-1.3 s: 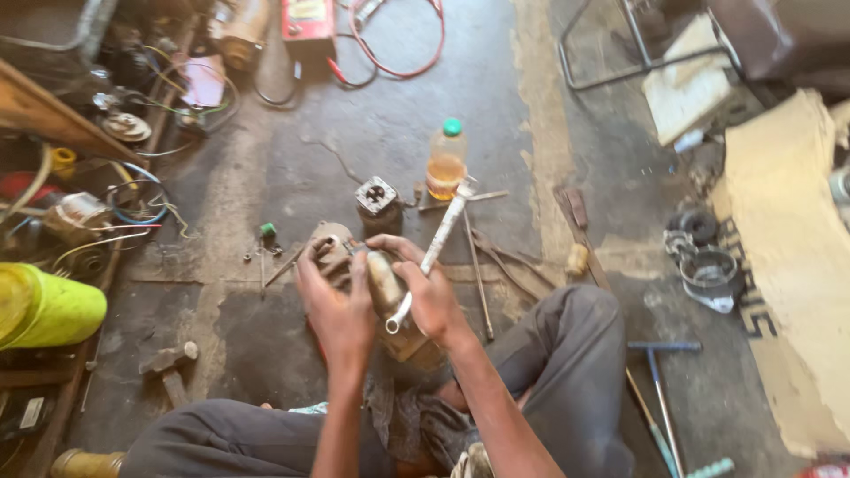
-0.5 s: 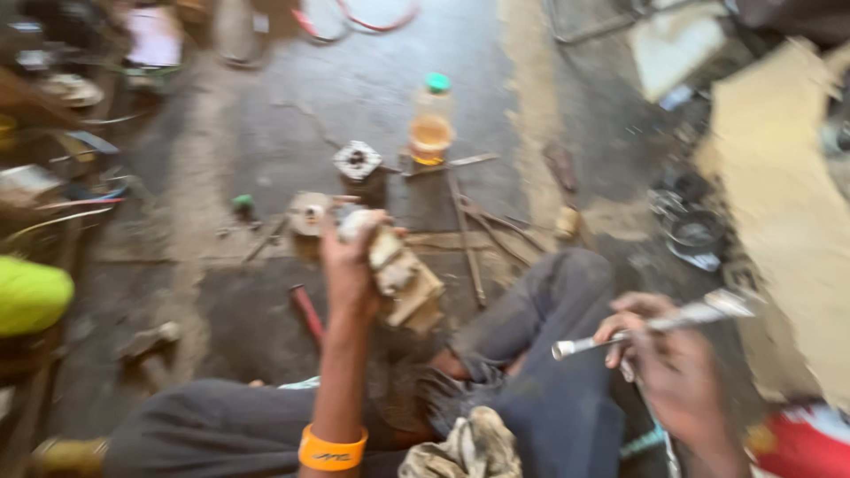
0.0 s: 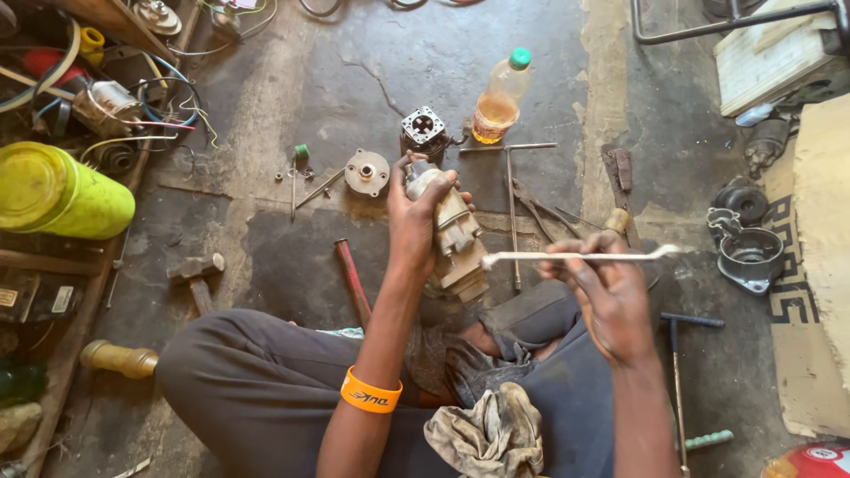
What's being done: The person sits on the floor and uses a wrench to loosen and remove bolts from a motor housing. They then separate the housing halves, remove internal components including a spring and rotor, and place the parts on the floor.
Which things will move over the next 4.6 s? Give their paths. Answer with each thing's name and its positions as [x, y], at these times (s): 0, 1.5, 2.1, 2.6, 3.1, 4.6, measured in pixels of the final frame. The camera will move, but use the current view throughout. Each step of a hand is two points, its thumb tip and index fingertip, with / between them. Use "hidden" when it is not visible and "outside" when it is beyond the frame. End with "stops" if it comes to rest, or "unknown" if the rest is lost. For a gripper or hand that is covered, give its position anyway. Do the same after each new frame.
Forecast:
silver ring wrench: [582, 256] [628, 320] [584, 229] [537, 231] [538, 235] [524, 232]
left hand: [449, 176]/[425, 156] [454, 181]/[432, 165] [453, 185]/[428, 161] [461, 191]/[432, 162] [468, 191]/[437, 165] [462, 198]/[443, 185]
right hand: [573, 260]/[584, 253] [624, 326]/[619, 308] [573, 221]/[593, 191] [551, 207]/[542, 214] [549, 213]/[541, 219] [536, 180]/[533, 210]

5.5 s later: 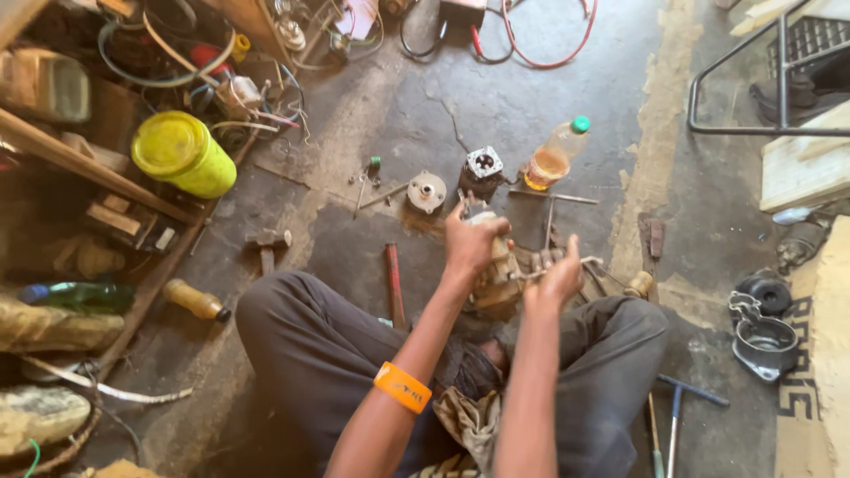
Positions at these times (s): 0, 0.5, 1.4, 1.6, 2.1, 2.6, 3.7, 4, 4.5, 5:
metal starter motor housing: [490, 260] [493, 267] [477, 287] [480, 290] [475, 284] [478, 291] [488, 288] [489, 288] [480, 290] [498, 283]
silver ring wrench: [555, 270] [556, 278] [539, 254] [540, 247] [539, 214] [512, 204] [509, 197] [509, 197] [519, 188] [550, 242]
left hand: [503, 224]/[490, 209] [506, 231]/[491, 218] [445, 293]/[473, 253] [455, 297]/[475, 265] [464, 281]/[467, 257] [498, 306]/[465, 267] [476, 294]/[475, 266] [478, 289]/[480, 269] [488, 295]/[488, 276] [486, 289]/[479, 277]
right hand: [579, 229]/[568, 241] [601, 247]/[592, 261] [550, 201]/[543, 204] [548, 203]/[545, 193] [536, 167]/[536, 158] [496, 169]/[492, 153] [498, 139]/[488, 157] [497, 131]/[511, 166] [484, 155]/[509, 178] [548, 212]/[552, 245]

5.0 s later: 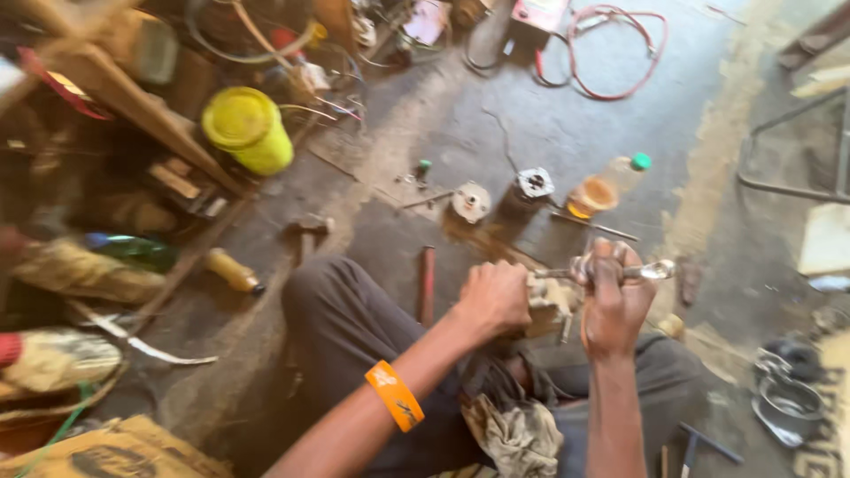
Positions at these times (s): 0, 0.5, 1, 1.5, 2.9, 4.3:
silver ring wrench: [600, 272] [654, 299] [598, 256] [589, 259] [610, 274] [634, 294]
left hand: [518, 307]/[513, 294] [518, 313]/[513, 294] [524, 319]/[517, 296] [530, 321]/[520, 294] [527, 308]/[522, 290] [550, 325]/[536, 300]
right hand: [603, 243]/[602, 276] [647, 291]/[627, 293] [588, 245]/[589, 255] [580, 243]/[582, 229] [624, 238]/[593, 269] [629, 284]/[634, 283]

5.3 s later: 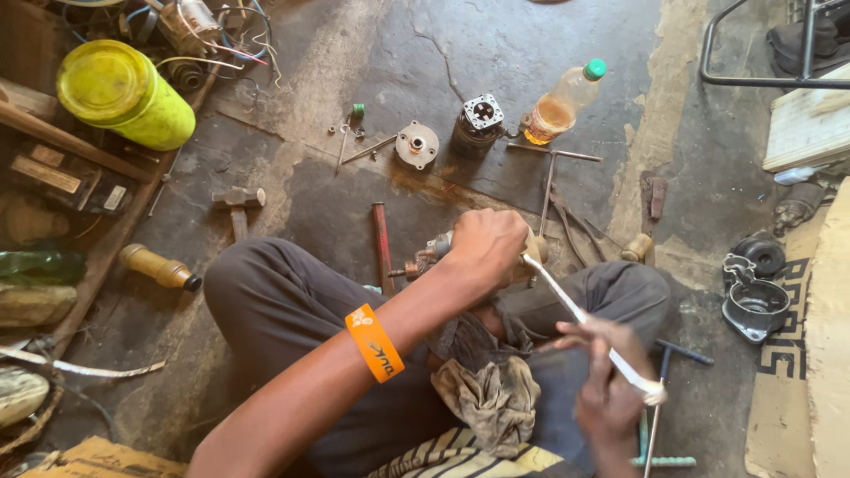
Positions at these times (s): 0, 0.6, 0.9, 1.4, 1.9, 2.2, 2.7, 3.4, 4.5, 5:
metal starter motor housing: [483, 254] [498, 256] [504, 255] [506, 255] stops
silver ring wrench: [591, 327] [646, 296] [626, 244] [597, 222] [620, 335] [579, 290] [559, 292] [582, 276] [594, 337] [583, 338]
dirty beige rag: [490, 401] [490, 401] [490, 401] [490, 401] [490, 401] [490, 401] [490, 401] [490, 401] [490, 401] [444, 448]
left hand: [502, 267]/[500, 247] [520, 276]/[493, 239] [512, 280]/[512, 232] [513, 281]/[513, 237] [512, 282]/[510, 243] [514, 281]/[511, 243] [518, 282]/[512, 241] [524, 284]/[511, 248] [516, 283]/[515, 234] [514, 280]/[516, 230]
right hand: [598, 331]/[581, 315] [672, 286]/[649, 285] [625, 230]/[617, 233] [594, 222]/[588, 225] [649, 395]/[637, 358] [577, 314]/[561, 285] [558, 306]/[555, 289] [537, 282]/[529, 279] [568, 347]/[568, 310] [438, 473]/[444, 445]

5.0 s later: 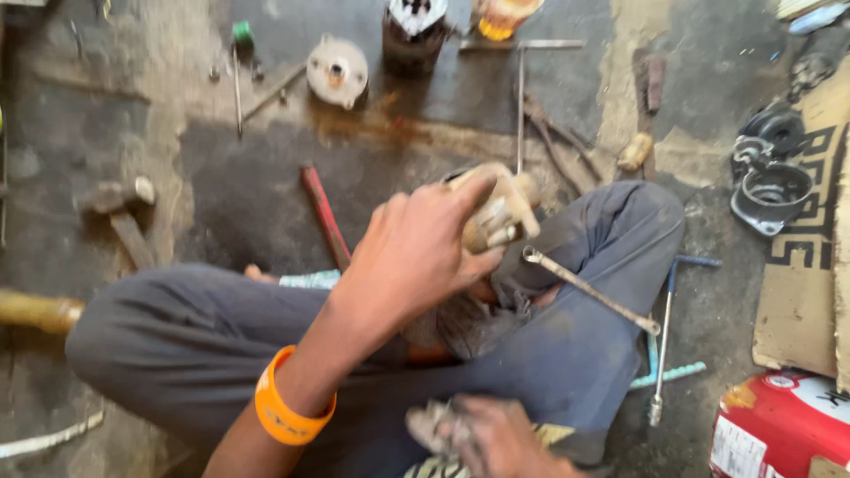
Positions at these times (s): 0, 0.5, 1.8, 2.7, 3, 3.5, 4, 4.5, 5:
silver ring wrench: [591, 291] [591, 291] [711, 209] [657, 142] [553, 123] [644, 305] [641, 249] [586, 216] [595, 213]
dirty beige rag: [449, 432] [437, 434] [463, 411] stops
left hand: [498, 247]/[490, 178] [513, 248]/[495, 187] [504, 249]/[490, 192] [503, 249]/[491, 188] [502, 251]/[487, 188] [504, 250]/[488, 193] [501, 249]/[489, 191] [506, 245]/[485, 194] [505, 249]/[484, 198]
right hand: [448, 444]/[449, 414] [443, 424]/[462, 417] [728, 197]/[717, 185] [635, 163]/[640, 132] [558, 149]/[560, 115] [622, 295]/[622, 297] [674, 228]/[681, 219] [527, 223]/[521, 227] [527, 249]/[520, 212]

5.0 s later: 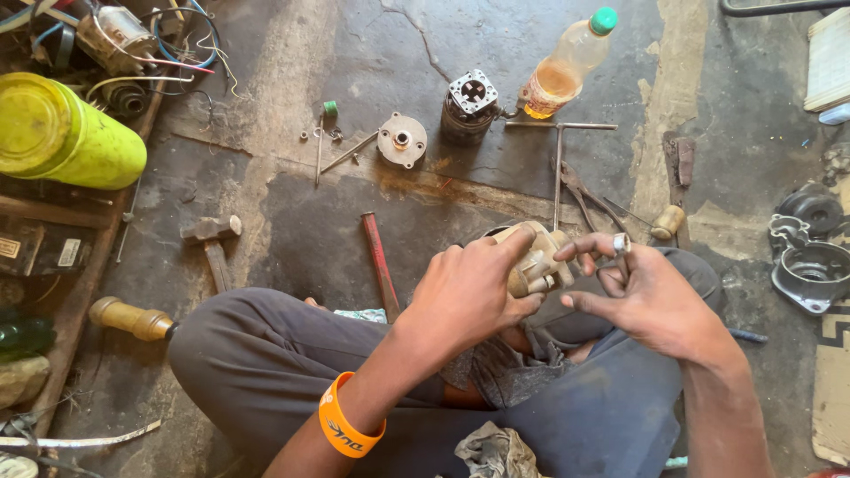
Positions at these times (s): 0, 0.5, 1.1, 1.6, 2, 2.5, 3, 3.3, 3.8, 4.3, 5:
silver ring wrench: [626, 270] [604, 275] [618, 274] [625, 266] [633, 266] [623, 265] [628, 269] [630, 269] [631, 296] [456, 127] [535, 71]
left hand: [540, 296]/[523, 250] [540, 301]/[524, 247] [540, 299]/[524, 248] [543, 299]/[526, 249] [543, 300]/[527, 247] [545, 300]/[529, 247] [547, 301]/[530, 245] [543, 302]/[530, 245] [540, 302]/[524, 244] [549, 309]/[539, 255] [563, 297]/[547, 248]
right hand: [561, 301]/[555, 267] [561, 291]/[560, 279] [571, 288]/[560, 287] [566, 292]/[561, 279] [572, 286]/[562, 282] [576, 283]/[569, 281] [574, 283]/[561, 281] [578, 282]/[569, 282] [567, 298]/[559, 293] [442, 160]/[437, 152] [521, 84]/[517, 71]

